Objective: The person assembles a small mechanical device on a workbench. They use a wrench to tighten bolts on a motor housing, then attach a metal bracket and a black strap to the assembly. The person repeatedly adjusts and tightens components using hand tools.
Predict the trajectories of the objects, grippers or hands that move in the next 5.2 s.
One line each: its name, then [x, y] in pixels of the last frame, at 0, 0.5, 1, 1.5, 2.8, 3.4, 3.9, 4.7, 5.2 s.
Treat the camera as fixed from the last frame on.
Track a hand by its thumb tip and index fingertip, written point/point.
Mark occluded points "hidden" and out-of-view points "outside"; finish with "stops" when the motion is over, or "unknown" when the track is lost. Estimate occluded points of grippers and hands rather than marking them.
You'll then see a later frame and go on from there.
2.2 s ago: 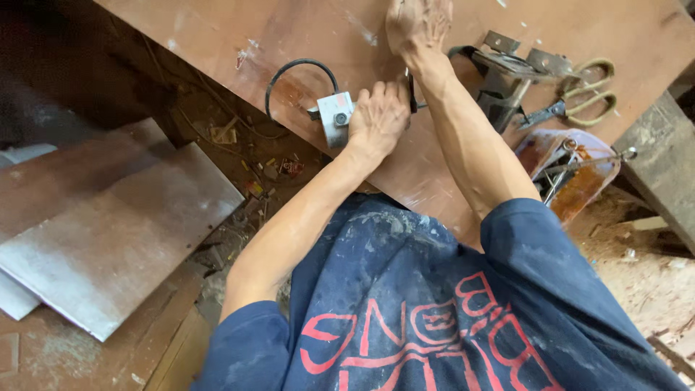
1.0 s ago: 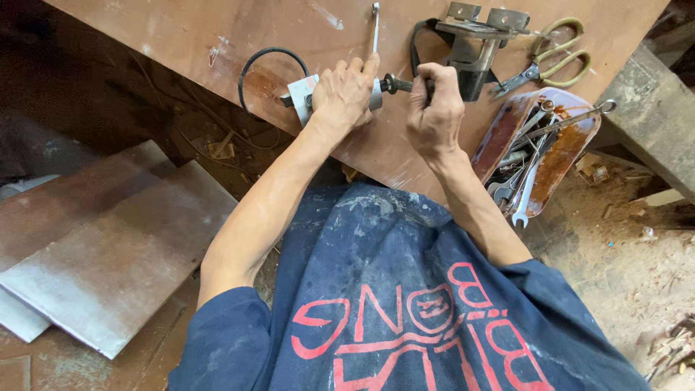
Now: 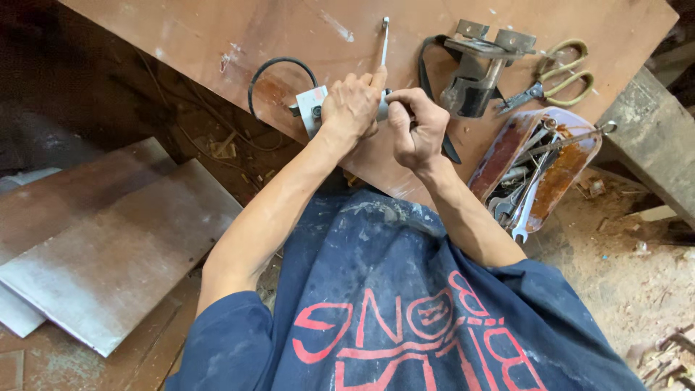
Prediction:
short open-end wrench: [400, 104] [393, 73] [393, 77] hidden hidden hidden hidden hidden hidden
silver combination wrench: [384, 46] [383, 40] [382, 41] [381, 25] hidden hidden hidden hidden hidden
left hand: [368, 115]/[378, 69] [373, 106]/[373, 70] [374, 110]/[372, 89] [376, 117]/[373, 92] stops
right hand: [399, 102]/[394, 97] [388, 65]/[384, 70] [385, 65]/[384, 70] [375, 37]/[377, 47] [376, 26]/[373, 32] stops

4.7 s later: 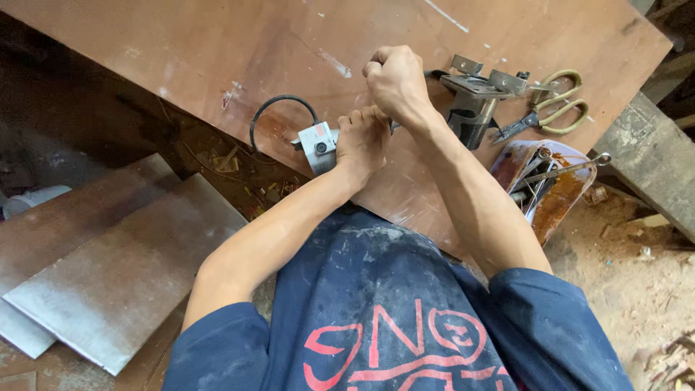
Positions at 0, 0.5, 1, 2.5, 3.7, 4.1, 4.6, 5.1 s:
silver trim router motor: [335, 146] [336, 145] [336, 147] [339, 139] [353, 201] [324, 273] [314, 285] [333, 272]
router base with metal guide bracket: [476, 102] [476, 102] [476, 102] [476, 102] [552, 52] [327, 180] [300, 225] [336, 198]
silver combination wrench: hidden hidden hidden [402, 78] [423, 179] stops
left hand: [374, 144]/[374, 116] [376, 145]/[374, 118] [376, 146]/[374, 118] [391, 129]/[390, 96] [372, 218]/[370, 170] [328, 274]/[345, 227] [330, 302]/[306, 252] [346, 282]/[329, 222]
right hand: [371, 64]/[369, 67] [374, 63]/[370, 67] [374, 65]/[371, 70] [406, 106]/[410, 91] [521, 78]/[525, 50] [319, 230]/[310, 200] [303, 270]/[300, 232] [337, 308]/[325, 229]

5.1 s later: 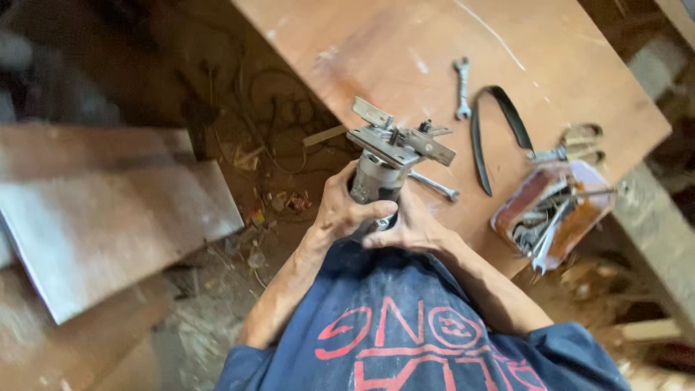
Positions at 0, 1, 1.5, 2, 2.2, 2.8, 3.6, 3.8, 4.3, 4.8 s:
silver trim router motor: [375, 206] [440, 195] [441, 197] [420, 202] [398, 185] [381, 149] [369, 180] [374, 173] [389, 177] [400, 175]
router base with metal guide bracket: [386, 154] [466, 142] [464, 142] [433, 144] [396, 127] [405, 111] [357, 108] [362, 99] [388, 96] [411, 92]
black rubber strap: [483, 96] [483, 96] [483, 96] [483, 96] [481, 88] [510, 117] [445, 157] [411, 113] [429, 104] [432, 117]
left hand: [390, 207]/[380, 166] [460, 197]/[461, 169] [466, 197]/[464, 146] [440, 197]/[434, 164] [419, 181]/[404, 148] [406, 157]/[379, 120] [381, 168]/[371, 131] [389, 164]/[378, 124] [408, 170]/[402, 133] [422, 168]/[415, 130]
right hand: [368, 243]/[376, 170] [428, 221]/[459, 162] [431, 228]/[455, 160] [422, 227]/[437, 164] [461, 140]/[483, 119] [471, 119]/[468, 96] [403, 158]/[400, 131] [374, 207]/[388, 141] [376, 214]/[407, 132] [388, 211]/[414, 140]

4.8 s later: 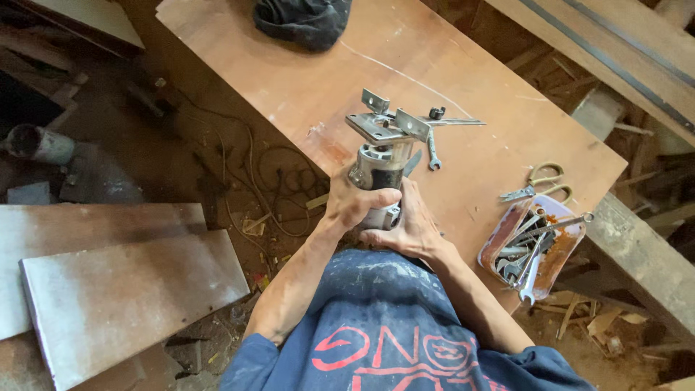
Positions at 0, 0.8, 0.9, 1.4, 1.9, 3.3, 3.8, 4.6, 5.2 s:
silver trim router motor: [379, 203] [355, 184] [354, 184] [355, 188] [343, 186] [345, 238] [283, 192] [282, 222] [350, 216]
router base with metal guide bracket: [384, 138] [403, 145] [399, 142] [402, 148] [363, 145] [378, 197] [293, 148] [247, 170] [332, 152]
black rubber strap: [412, 164] [379, 160] [378, 161] [380, 158] [388, 183] [368, 212] [285, 189] [277, 238] [359, 206]
left hand: [394, 194]/[388, 165] [381, 182]/[373, 151] [380, 183]/[372, 152] [379, 184]/[364, 149] [363, 183]/[340, 155] [361, 259]/[355, 206] [305, 187]/[272, 173] [287, 206]/[267, 193] [356, 214]/[349, 169]
right hand: [371, 236]/[391, 177] [387, 160]/[386, 144] [389, 164]/[384, 147] [382, 173]/[376, 151] [406, 199]/[418, 208] [389, 114]/[397, 124] [332, 177]/[367, 174] [328, 227]/[350, 231] [398, 199]/[411, 207]

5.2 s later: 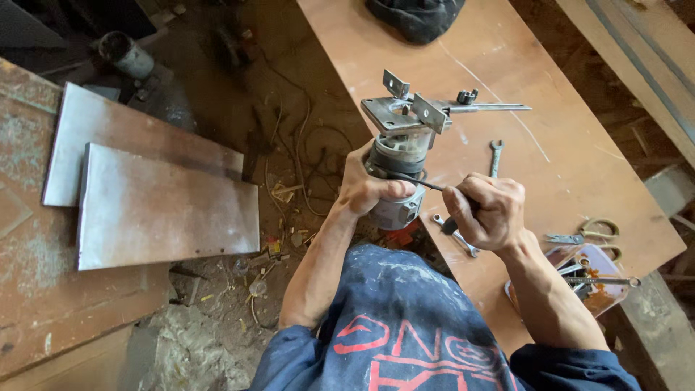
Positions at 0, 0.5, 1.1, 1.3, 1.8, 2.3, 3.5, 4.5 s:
silver trim router motor: [396, 190] [408, 188] [457, 188] [465, 190] [474, 184] [478, 184] [462, 205] [488, 209]
router base with metal guide bracket: [402, 124] [416, 117] [477, 125] [492, 124] [504, 120] [509, 122] [487, 155] [523, 156]
black rubber strap: [415, 177] [424, 169] [460, 169] [472, 169] [481, 163] [484, 165] [458, 192] [468, 185]
left hand: [403, 188]/[410, 147] [419, 181]/[419, 145] [472, 190]/[473, 150] [484, 192]/[485, 149] [494, 185]/[492, 145] [498, 186]/[497, 149] [481, 205]/[483, 172] [515, 205]/[514, 176]
right hand: [449, 188]/[457, 201] [423, 197]/[446, 170] [424, 209]/[491, 159] [433, 209]/[510, 159] [440, 205]/[523, 159] [441, 206]/[525, 164] [574, 145]/[555, 143] [460, 232]/[508, 186]

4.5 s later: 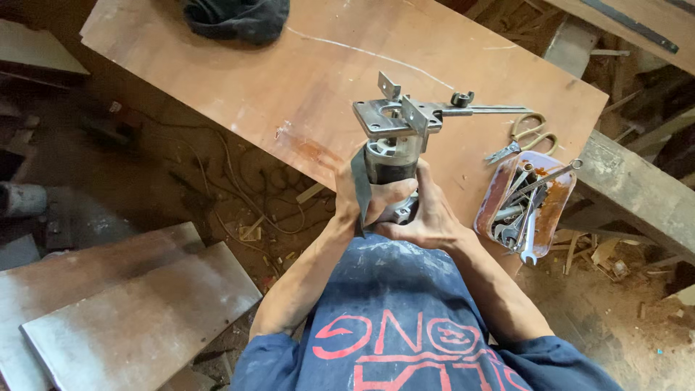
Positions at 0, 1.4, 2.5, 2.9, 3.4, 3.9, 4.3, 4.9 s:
silver trim router motor: [393, 193] [366, 173] [365, 178] [374, 173] [380, 172] [381, 173] [360, 142] [310, 143]
router base with metal guide bracket: [394, 127] [365, 107] [361, 117] [362, 101] [371, 97] [373, 98] [367, 84] [302, 74]
black rubber strap: [362, 185] [339, 156] [340, 157] [344, 165] [349, 168] [350, 169] [346, 132] [399, 146]
left hand: [410, 181]/[398, 150] [381, 151]/[364, 143] [370, 151]/[360, 138] [384, 155]/[365, 129] [393, 155]/[369, 126] [394, 156]/[371, 129] [375, 129]/[357, 111] [317, 116]/[298, 105]
right hand: [382, 229]/[402, 158] [365, 211]/[340, 198] [366, 206]/[365, 196] [358, 201]/[397, 147] [366, 202]/[393, 147] [367, 203]/[396, 149] [358, 185]/[342, 173] [595, 129]/[543, 167]

